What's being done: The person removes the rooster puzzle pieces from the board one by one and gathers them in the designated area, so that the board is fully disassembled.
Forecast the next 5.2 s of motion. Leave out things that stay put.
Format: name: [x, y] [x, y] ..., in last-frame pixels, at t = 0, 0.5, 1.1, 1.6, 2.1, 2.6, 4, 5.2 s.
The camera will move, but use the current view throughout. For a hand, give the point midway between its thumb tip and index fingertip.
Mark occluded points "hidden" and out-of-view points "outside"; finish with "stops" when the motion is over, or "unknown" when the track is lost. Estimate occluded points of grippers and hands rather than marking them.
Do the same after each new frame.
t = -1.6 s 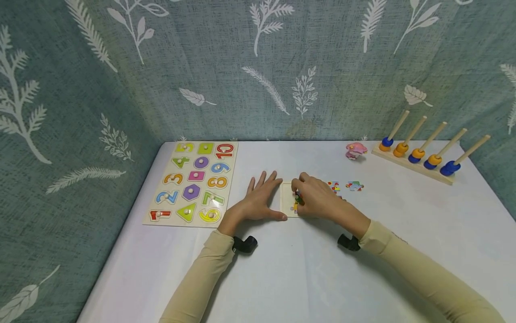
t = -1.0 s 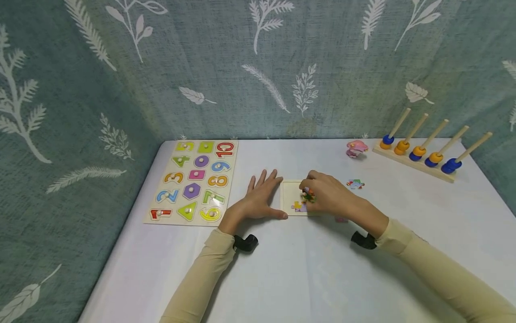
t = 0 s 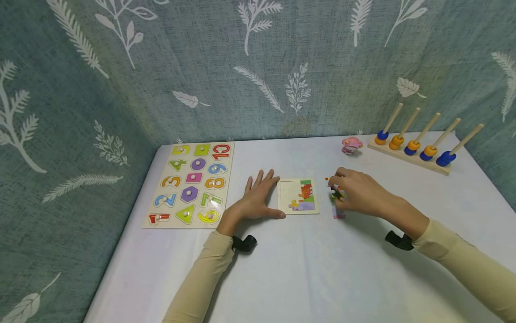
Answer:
multicolored puzzle piece with dark green patch: [335, 194] [350, 193] [355, 193] stops
right hand: [325, 195] [340, 196] [346, 198] [345, 198] [346, 201] [341, 196] [295, 199] [286, 208]

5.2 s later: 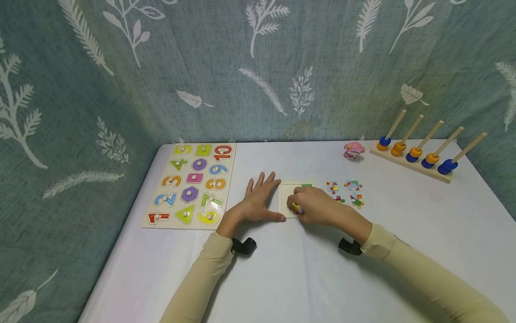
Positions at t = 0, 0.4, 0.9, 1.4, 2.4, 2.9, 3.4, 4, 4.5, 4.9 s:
yellow and purple puzzle piece: [297, 208] [298, 208] [297, 207] [296, 208] [317, 207] [330, 206] [343, 207] [354, 209] [359, 213] [359, 216]
right hand: [287, 211] [287, 212] [288, 211] [287, 212] [307, 212] [319, 209] [329, 210] [340, 211] [346, 216] [347, 220]

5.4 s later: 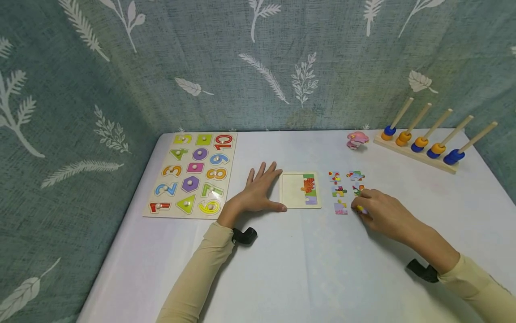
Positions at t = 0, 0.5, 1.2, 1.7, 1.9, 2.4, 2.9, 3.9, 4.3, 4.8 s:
right hand: [348, 213] [345, 207] [327, 199] [314, 192] [310, 189] [303, 185] [294, 185] stops

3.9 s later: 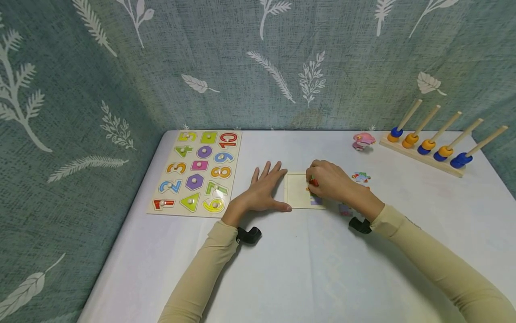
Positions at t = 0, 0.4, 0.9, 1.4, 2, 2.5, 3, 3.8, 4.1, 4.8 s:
green and red corner puzzle piece: [313, 180] [312, 181] [312, 181] [314, 178] [314, 178] [328, 178] [349, 175] [374, 169] [380, 170] [382, 173]
right hand: [300, 186] [301, 185] [301, 184] [301, 180] [302, 178] [315, 178] [335, 177] [358, 171] [363, 171] [367, 176]

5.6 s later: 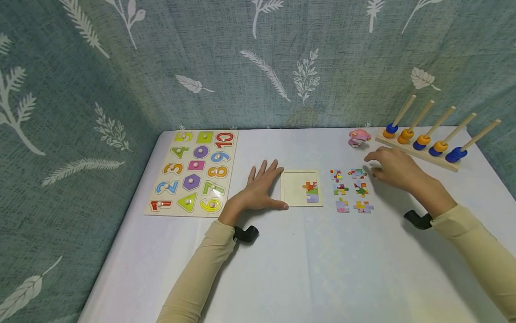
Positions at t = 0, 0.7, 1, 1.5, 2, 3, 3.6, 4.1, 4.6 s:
orange-red and green edge puzzle piece: [310, 187] [310, 187] [310, 187] [310, 187] [310, 187] [310, 187] [309, 188] [313, 187] [331, 188]
right hand: [360, 166] [336, 169] [326, 171] [313, 177] [300, 186] [299, 191] [299, 192] [301, 191] [318, 192]

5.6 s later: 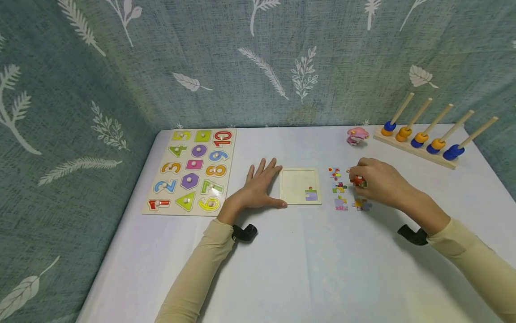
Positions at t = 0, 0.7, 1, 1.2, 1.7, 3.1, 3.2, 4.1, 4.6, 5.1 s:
orange-red and green edge puzzle piece: [359, 181] [375, 182] [378, 184] [378, 184] [378, 185] hidden hidden [376, 186] stops
right hand: [346, 186] [360, 187] [364, 188] [364, 188] [364, 189] [333, 187] [330, 187] [311, 190] [303, 191] [299, 195]

